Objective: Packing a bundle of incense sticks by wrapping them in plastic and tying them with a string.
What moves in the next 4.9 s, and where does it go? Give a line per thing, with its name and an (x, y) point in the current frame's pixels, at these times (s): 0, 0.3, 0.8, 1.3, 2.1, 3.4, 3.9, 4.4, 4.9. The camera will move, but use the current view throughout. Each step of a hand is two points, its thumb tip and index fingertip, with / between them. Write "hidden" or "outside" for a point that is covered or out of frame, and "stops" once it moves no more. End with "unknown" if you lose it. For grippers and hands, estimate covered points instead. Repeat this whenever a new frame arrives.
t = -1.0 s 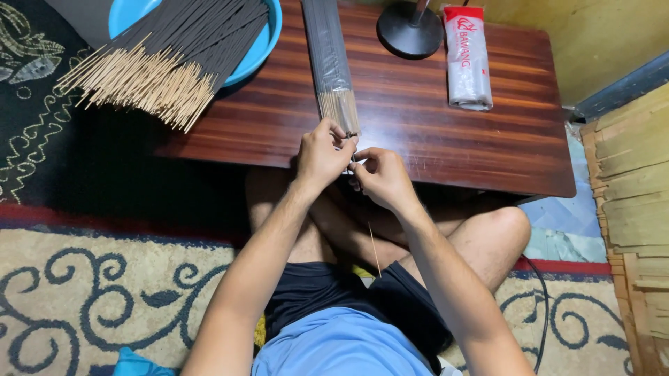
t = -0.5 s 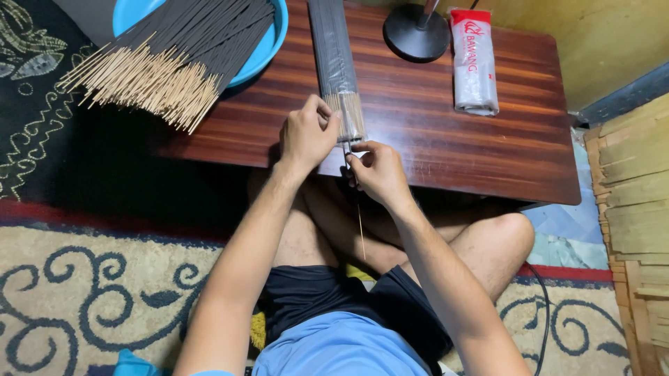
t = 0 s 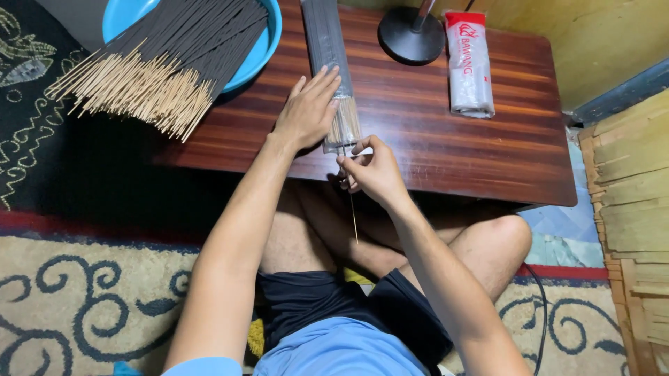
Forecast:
black incense stick: (345, 161) (341, 149) (342, 137) (337, 116) hidden hidden hidden hidden hidden
left hand: (333, 104)/(337, 77) (333, 105)/(337, 79) (337, 105)/(339, 80) (337, 105)/(339, 79) (339, 104)/(341, 82) (339, 105)/(341, 83) (340, 105)/(341, 83) (339, 106)/(340, 83) (297, 84)/(298, 72)
right hand: (343, 158)/(355, 153) (343, 155)/(356, 149) (350, 167)/(362, 159) (355, 165)/(362, 158) (341, 166)/(343, 146) (343, 152)/(356, 137) (346, 152)/(359, 136) (353, 147)/(358, 142) (360, 146)/(363, 140)

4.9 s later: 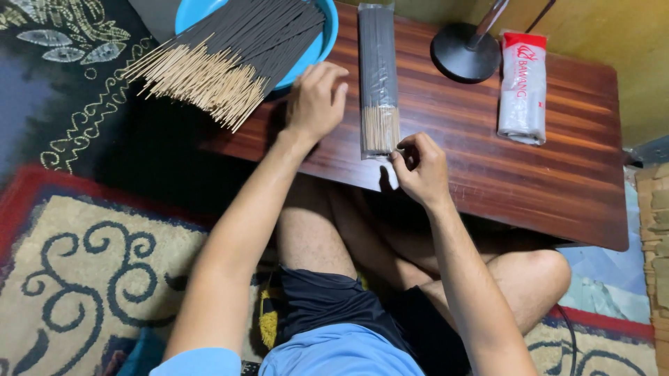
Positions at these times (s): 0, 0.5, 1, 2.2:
left hand: (342, 86)/(345, 76) (264, 56)/(266, 48) (270, 21)/(278, 7) (378, 120)/(366, 111)
right hand: (397, 154)/(401, 149) (400, 155)/(405, 149) (401, 153)/(405, 148) (408, 137)/(415, 130)

